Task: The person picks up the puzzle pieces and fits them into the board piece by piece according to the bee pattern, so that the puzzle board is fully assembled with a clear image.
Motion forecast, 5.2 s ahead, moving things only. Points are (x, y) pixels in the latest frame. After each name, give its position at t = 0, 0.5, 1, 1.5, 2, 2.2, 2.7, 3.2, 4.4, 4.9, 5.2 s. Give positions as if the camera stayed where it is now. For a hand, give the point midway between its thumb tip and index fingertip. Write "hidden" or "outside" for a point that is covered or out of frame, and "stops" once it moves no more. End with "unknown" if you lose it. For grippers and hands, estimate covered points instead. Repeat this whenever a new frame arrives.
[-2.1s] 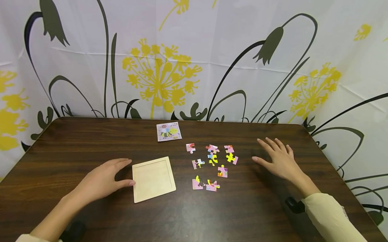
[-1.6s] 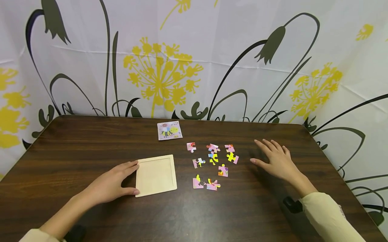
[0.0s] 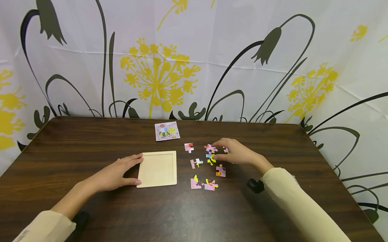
right hand: (205, 152) (192, 147) (186, 144) (184, 145) (184, 146) (184, 147) (185, 148) (185, 147) (186, 150) stops

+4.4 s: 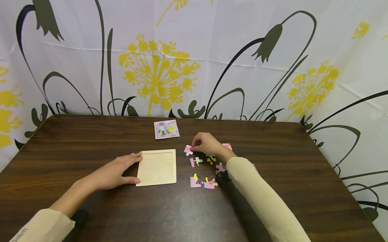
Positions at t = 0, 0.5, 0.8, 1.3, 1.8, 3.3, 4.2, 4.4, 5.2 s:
pink corner puzzle piece with red flower: (189, 150) (190, 151) (189, 151) (189, 154) (189, 154) (154, 159) (152, 160) (151, 160) (147, 158)
right hand: (186, 148) (185, 150) (185, 151) (184, 153) (185, 155) (151, 158) (149, 165) (148, 167) (145, 163)

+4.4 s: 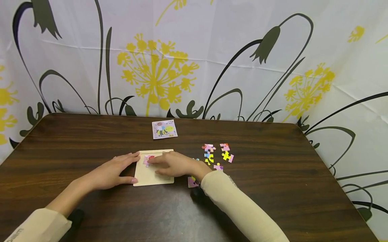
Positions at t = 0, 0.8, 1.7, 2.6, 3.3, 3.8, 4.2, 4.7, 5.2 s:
right hand: (146, 166) (143, 163) (162, 153) (204, 146) stops

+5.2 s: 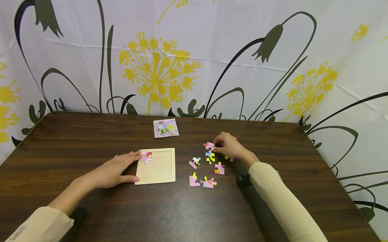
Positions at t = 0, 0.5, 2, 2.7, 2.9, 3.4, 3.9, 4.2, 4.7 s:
pink edge puzzle piece with red tab: (209, 146) (210, 146) (206, 142) (181, 143) (172, 145) (160, 152) (157, 154) stops
right hand: (206, 147) (205, 146) (204, 142) (180, 142) (171, 145) (159, 152) (157, 153) stops

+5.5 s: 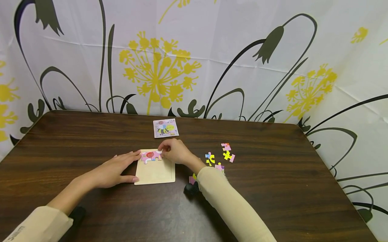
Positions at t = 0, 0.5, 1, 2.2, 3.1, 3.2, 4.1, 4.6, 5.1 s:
right hand: (154, 153) (153, 156) (153, 156) (152, 157) (152, 156) (152, 156) (152, 155) (153, 153) (169, 146)

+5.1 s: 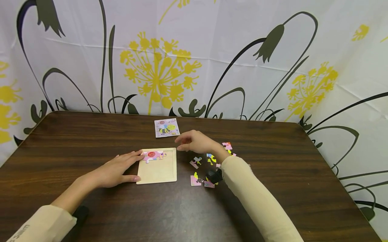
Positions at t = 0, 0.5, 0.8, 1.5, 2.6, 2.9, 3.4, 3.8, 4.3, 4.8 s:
right hand: (170, 146) (204, 138) (218, 141) (221, 146) (223, 146) stops

